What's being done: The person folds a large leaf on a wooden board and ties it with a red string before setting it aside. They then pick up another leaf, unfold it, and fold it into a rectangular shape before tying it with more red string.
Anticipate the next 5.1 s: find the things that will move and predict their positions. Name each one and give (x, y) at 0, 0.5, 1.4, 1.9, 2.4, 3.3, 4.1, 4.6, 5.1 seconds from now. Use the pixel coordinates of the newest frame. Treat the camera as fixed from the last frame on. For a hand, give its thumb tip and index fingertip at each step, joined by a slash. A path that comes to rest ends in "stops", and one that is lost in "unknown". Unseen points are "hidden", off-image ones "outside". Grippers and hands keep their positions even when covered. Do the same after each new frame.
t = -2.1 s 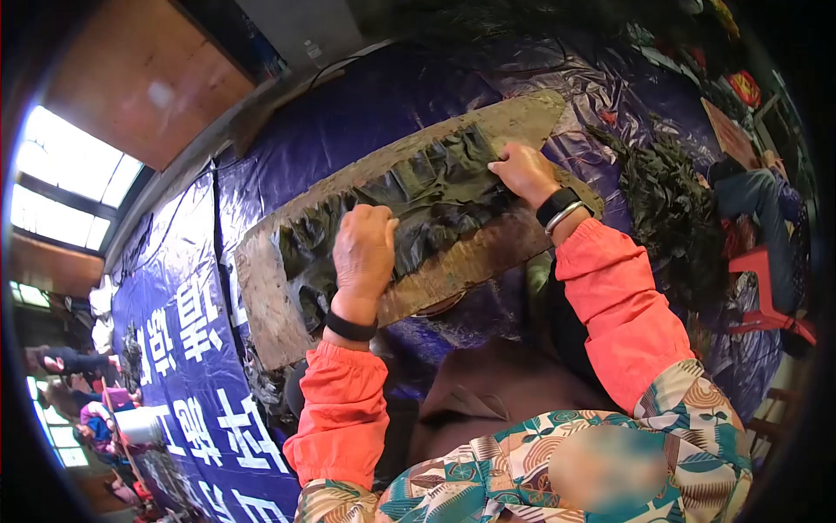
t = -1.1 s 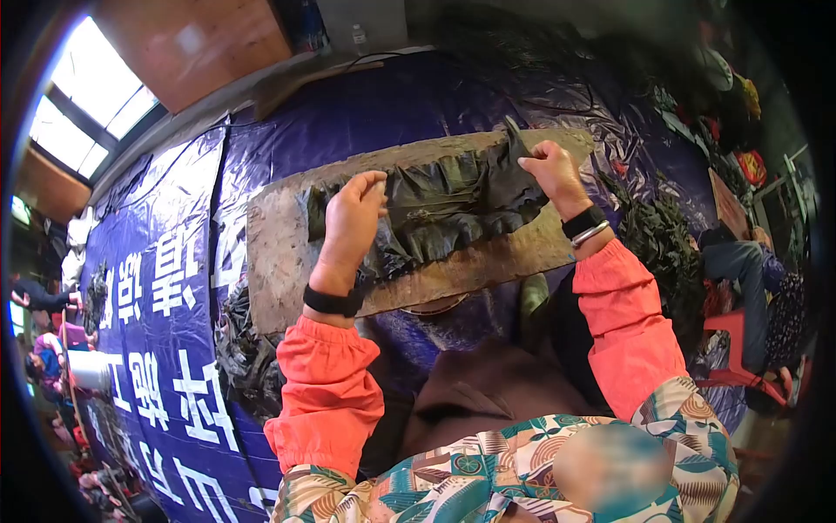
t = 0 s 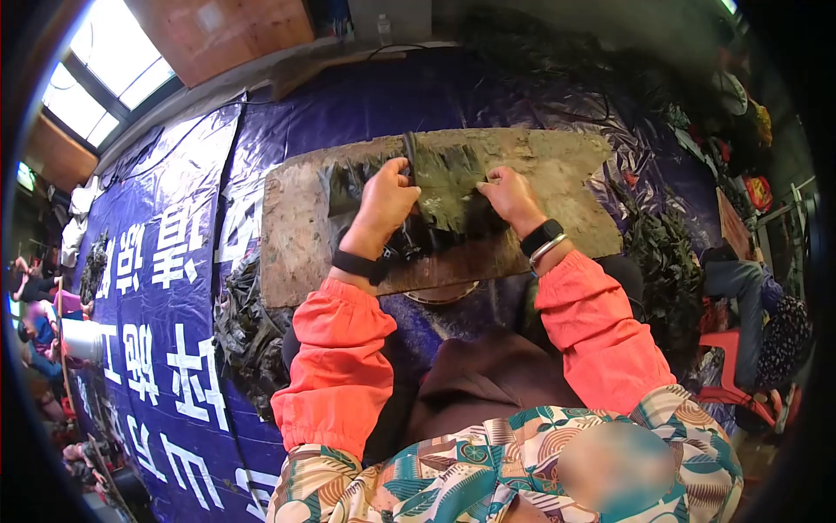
large dark green kelp leaf: (434, 199) (422, 202) (433, 202) (442, 205) (451, 202) (458, 209) (409, 212) (415, 211) (427, 208)
left hand: (418, 188)/(411, 164) (405, 207)/(398, 180) (445, 229)/(445, 197) (444, 226)/(446, 195) (455, 234)/(461, 205) (393, 219)/(376, 189) (363, 167)/(403, 179) (380, 200)/(367, 192) (395, 204)/(379, 190)
right hand: (480, 184)/(492, 176) (474, 185)/(488, 183) (502, 199)/(510, 192) (505, 193)/(511, 184) (512, 195)/(515, 184) (528, 192)/(528, 184) (379, 224)/(382, 201) (464, 210)/(470, 198) (456, 194)/(467, 177)

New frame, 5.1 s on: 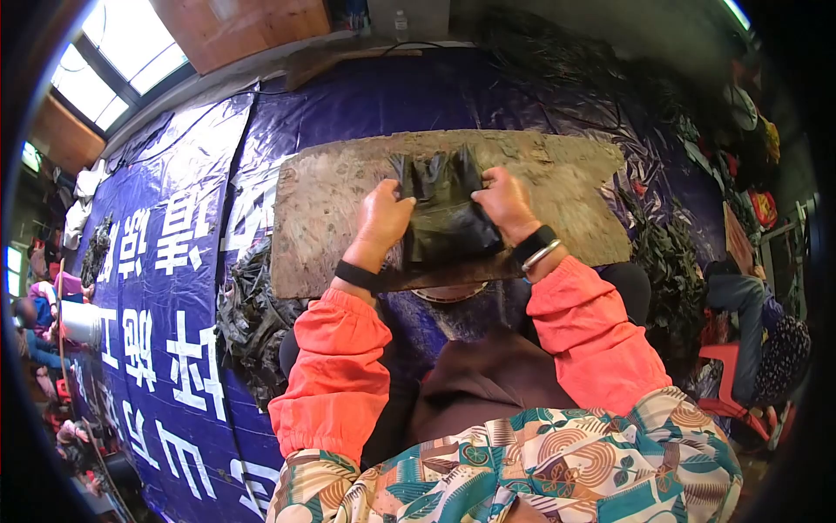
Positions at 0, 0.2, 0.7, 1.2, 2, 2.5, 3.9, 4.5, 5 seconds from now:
large dark green kelp leaf: (444, 205) (463, 204) (460, 203) (480, 203) (470, 199) stops
red plastic string: hidden hidden hidden hidden hidden (609, 365) (693, 338) (626, 247) (543, 174)
left hand: (414, 200)/(397, 185) (431, 199)/(415, 178) (441, 215)/(439, 184) (474, 235)/(475, 190) (657, 302)/(648, 279) (677, 324)/(665, 307) (699, 349)/(695, 352) (509, 145)/(504, 145) (497, 68)/(499, 70)
right hand: (474, 193)/(486, 177) (495, 192)/(505, 177) (495, 221)/(497, 195) (498, 231)/(497, 196) (605, 385)/(603, 384) (604, 363)/(603, 367) (675, 392)/(680, 378) (684, 323)/(680, 317) (598, 300)/(596, 299)

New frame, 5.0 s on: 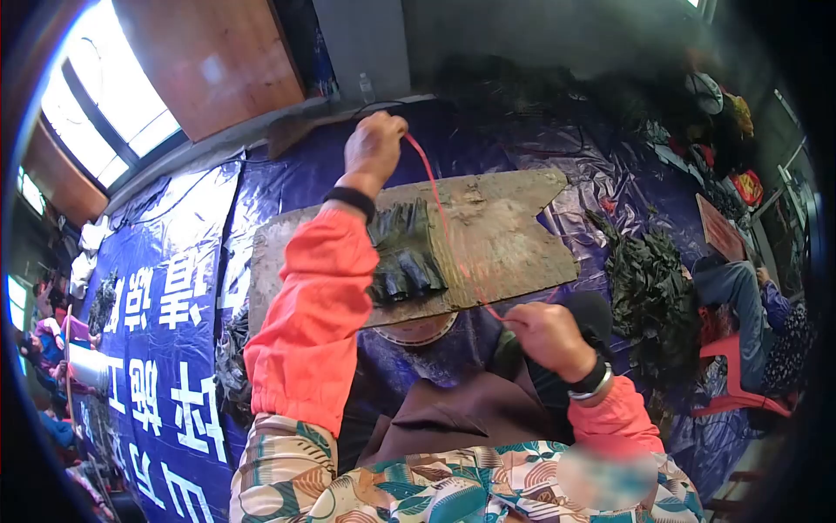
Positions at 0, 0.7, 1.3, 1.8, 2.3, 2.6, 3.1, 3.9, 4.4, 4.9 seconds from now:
large dark green kelp leaf: (402, 252) (402, 252) (399, 255) (396, 253) (403, 240) (459, 214) (472, 233) stops
red plastic string: (441, 216) (465, 250) (476, 274) (476, 274) (476, 274) (476, 274) (476, 274) (483, 261) (503, 230) (504, 232)
left hand: (398, 130)/(403, 132) (355, 245)/(343, 229) (372, 251)/(357, 250) (373, 253)/(364, 253) (369, 238)/(371, 229) (432, 205)/(428, 195) (449, 229)/(441, 225) (438, 196)/(435, 192) (461, 173)/(451, 178) (458, 160)/(454, 158)
right hand: (513, 322)/(513, 321) (492, 347)/(493, 350) (498, 353)/(502, 322) (423, 243)/(439, 244) (434, 227)/(444, 222) (490, 197)/(493, 197) (507, 223)/(514, 218) (492, 266)/(488, 261) (509, 205)/(503, 209) (516, 201)/(513, 203)

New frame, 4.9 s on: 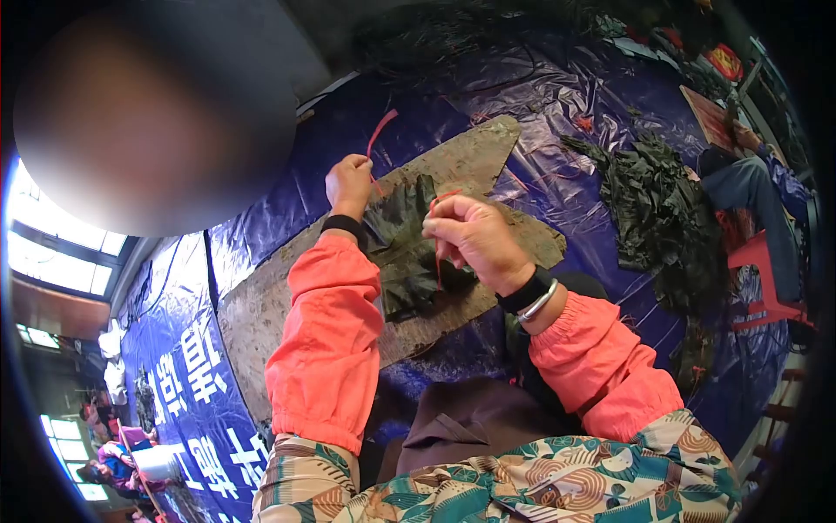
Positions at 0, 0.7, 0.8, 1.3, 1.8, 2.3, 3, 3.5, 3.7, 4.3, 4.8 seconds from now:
red plastic string: (438, 255) (425, 265) (426, 263) (410, 228) (388, 219) (384, 223) (405, 244) (412, 249) (406, 272) (393, 266) (408, 246)
left hand: (371, 161)/(368, 159) (363, 158)/(369, 156) (380, 184)/(383, 182) (399, 222)/(400, 211) (352, 148)/(353, 148) (339, 142)/(341, 138) (400, 239)/(400, 231) (396, 241)/(399, 234) (398, 240)/(400, 231) (379, 239)/(386, 245) (372, 213)/(374, 219)
right hand: (434, 216)/(432, 217) (417, 222)/(415, 225) (418, 213)/(414, 215) (417, 224)/(421, 221) (415, 243)/(413, 240) (408, 248)/(411, 247) (413, 234)/(415, 230) (418, 238)/(419, 244) (415, 267)/(415, 272) (408, 258)/(409, 262) (469, 234)/(468, 233)

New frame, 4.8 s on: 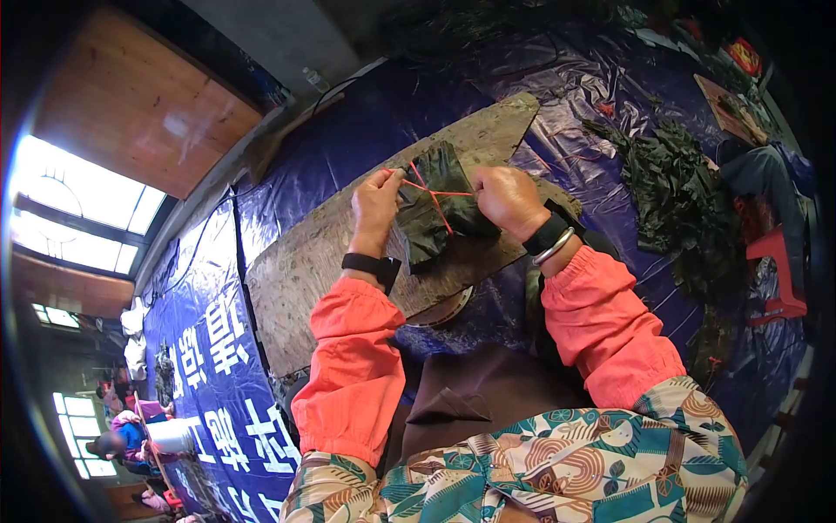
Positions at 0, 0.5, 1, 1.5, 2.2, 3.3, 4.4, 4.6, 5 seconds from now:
red plastic string: (432, 194) (432, 194) (426, 192) (427, 189) (414, 178) (423, 201) (431, 206) stops
left hand: (400, 172)/(403, 178) (395, 170)/(401, 175) (426, 173)/(430, 178) (429, 183)/(433, 190) (418, 180)/(425, 187) (422, 212)/(418, 206) (430, 231)/(426, 231) (432, 229)/(429, 230) (416, 224)/(416, 224)
right hand: (489, 190)/(488, 190) (489, 185)/(489, 187) (433, 168)/(435, 166) (437, 148)/(434, 144) (429, 187)/(426, 178) (428, 201)/(426, 204) (440, 173)/(439, 161) (437, 172)/(437, 159) (450, 217)/(454, 212)

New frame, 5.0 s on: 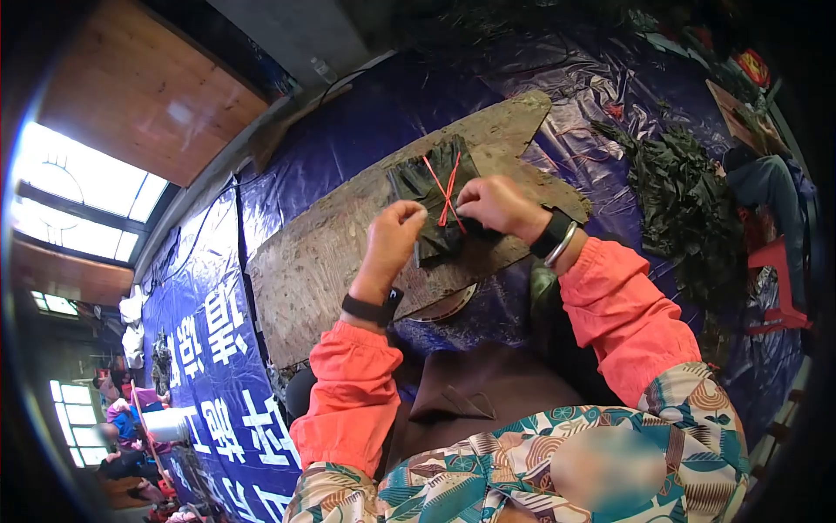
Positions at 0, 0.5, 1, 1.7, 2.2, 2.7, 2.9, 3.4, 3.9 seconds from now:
left hand: (427, 216)/(426, 217) (447, 187)/(444, 199) (443, 188)/(440, 197) (421, 208)/(403, 210) (443, 217)/(420, 201) (452, 256)/(459, 244) (425, 241)/(429, 226) (443, 209)/(447, 196) (452, 215)/(429, 162)
right hand: (462, 211)/(465, 206) (466, 211)/(465, 211) (466, 215)/(461, 212) (477, 197)/(488, 188) (483, 205)/(505, 208) (491, 217)/(499, 201) (489, 181)/(489, 173) (467, 188)/(458, 177) (471, 210)/(464, 173)

